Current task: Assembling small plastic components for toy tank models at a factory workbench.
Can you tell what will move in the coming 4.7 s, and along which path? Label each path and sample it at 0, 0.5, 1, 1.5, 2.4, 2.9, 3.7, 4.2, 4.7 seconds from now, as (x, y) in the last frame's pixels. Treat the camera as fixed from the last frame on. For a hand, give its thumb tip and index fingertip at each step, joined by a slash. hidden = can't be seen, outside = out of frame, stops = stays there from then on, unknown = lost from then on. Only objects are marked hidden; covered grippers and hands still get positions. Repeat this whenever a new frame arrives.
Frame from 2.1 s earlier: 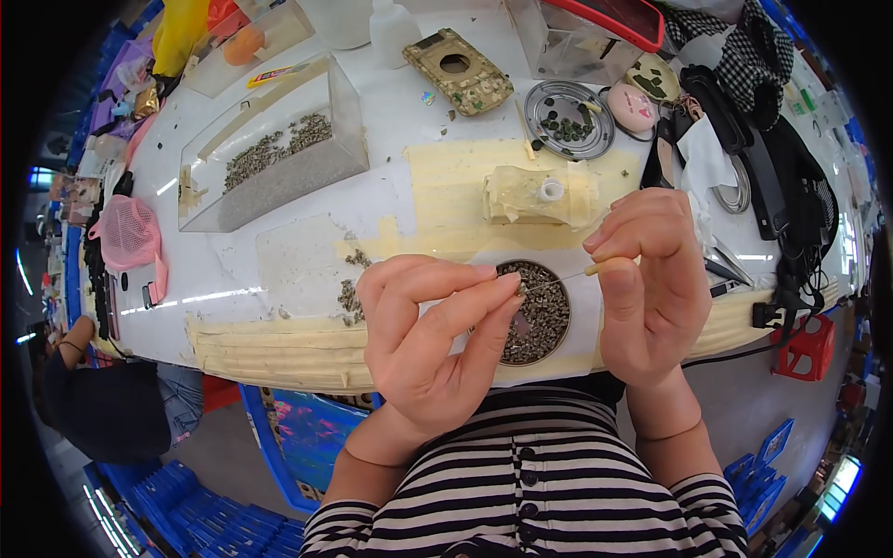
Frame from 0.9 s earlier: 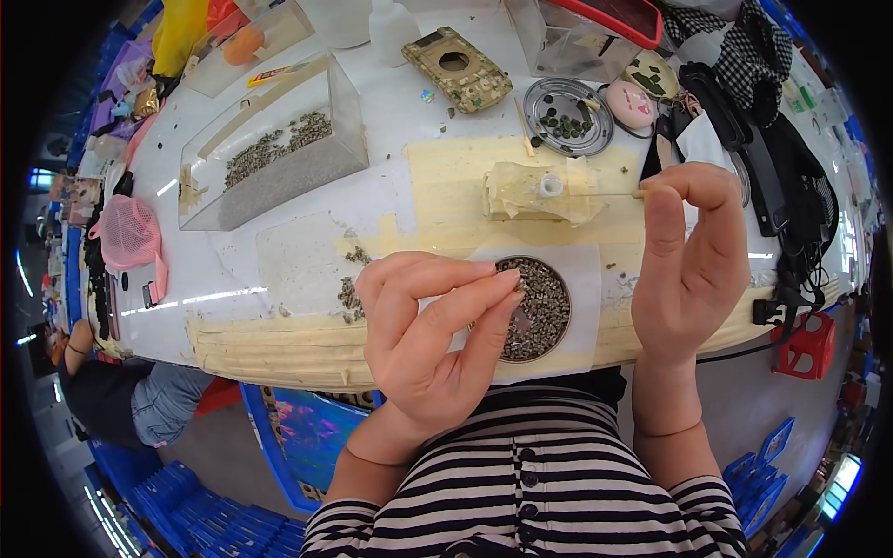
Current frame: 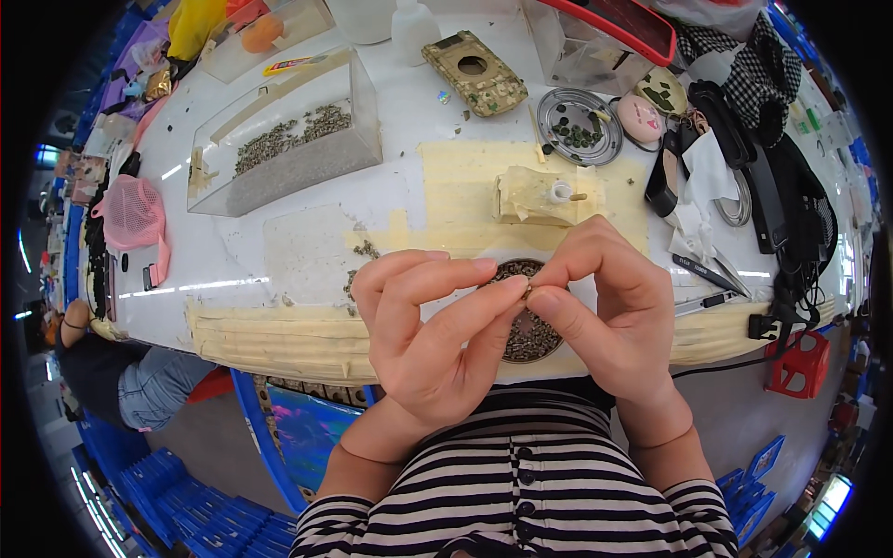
tiny camouflage plastic tank part: (527, 290) (544, 279) (555, 271) (566, 263) (556, 275) (551, 284) (543, 297) (547, 304) (538, 302)
left hand: (507, 302)/(519, 279) (508, 295)/(512, 276) (557, 324)/(562, 303) (539, 288)/(534, 277) (530, 297)/(531, 287) (545, 331)/(552, 311) (514, 308)/(523, 295) (520, 322)/(533, 304) (519, 309)/(525, 293)
right hand: (529, 300)/(539, 288) (546, 305)/(547, 275) (599, 282)/(577, 282) (570, 265)/(572, 242) (560, 284)/(564, 259) (567, 313)/(563, 300) (542, 301)/(547, 287) (547, 298)/(548, 299) (562, 308)/(559, 295)

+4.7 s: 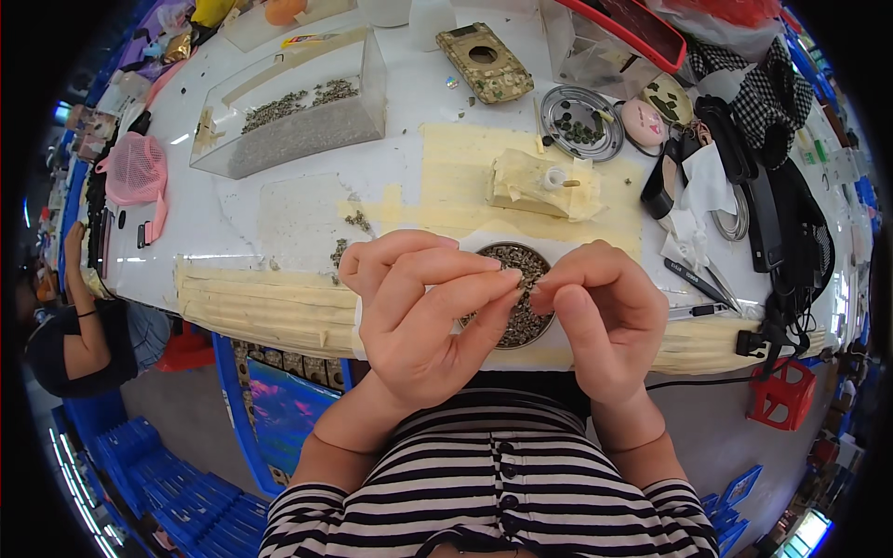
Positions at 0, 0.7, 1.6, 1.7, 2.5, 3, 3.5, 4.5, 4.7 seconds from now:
right hand: (547, 293)/(545, 280) (522, 296)/(534, 274) (507, 299)/(515, 270) (499, 308)/(505, 283) (506, 305)/(515, 281) (513, 301)/(520, 268) (517, 309)/(526, 283) (510, 307)/(525, 272) (505, 309)/(517, 278)

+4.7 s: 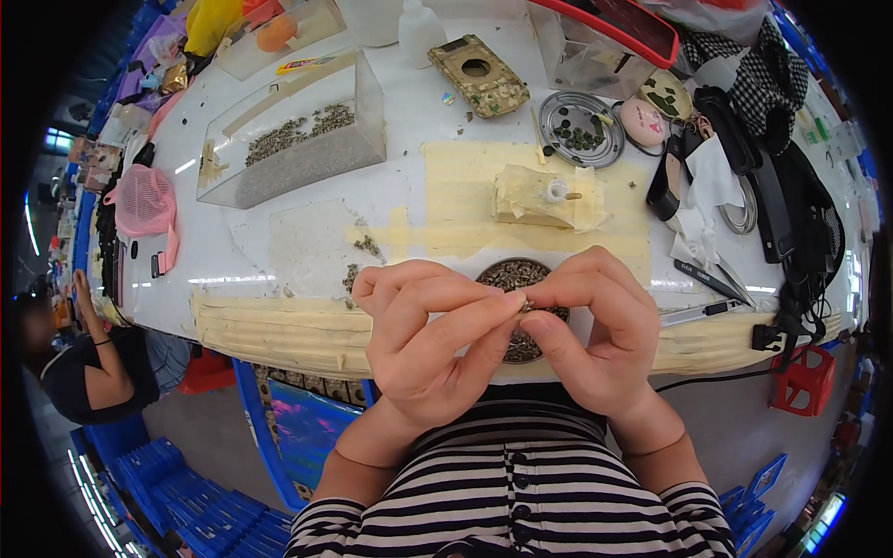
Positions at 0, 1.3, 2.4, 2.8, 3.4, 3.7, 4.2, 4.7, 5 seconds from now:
tiny camouflage plastic tank part: (526, 306) (518, 297) (517, 302) (528, 307) (526, 306) (515, 301) (521, 304) (519, 299) (508, 297)
left hand: (507, 313)/(516, 295) (502, 306)/(505, 288) (501, 308)/(509, 290) (506, 315)/(516, 294) (512, 316)/(518, 297) (504, 309)/(507, 291) (504, 312)/(509, 292) (499, 305)/(504, 290) (495, 306)/(495, 291)
right hand: (516, 324)/(525, 294) (524, 322)/(530, 293) (518, 334)/(527, 309) (517, 318)/(536, 297) (538, 306)/(540, 303) (530, 327)/(529, 305) (523, 318)/(532, 295) (515, 339)/(512, 307) (521, 321)/(524, 290)

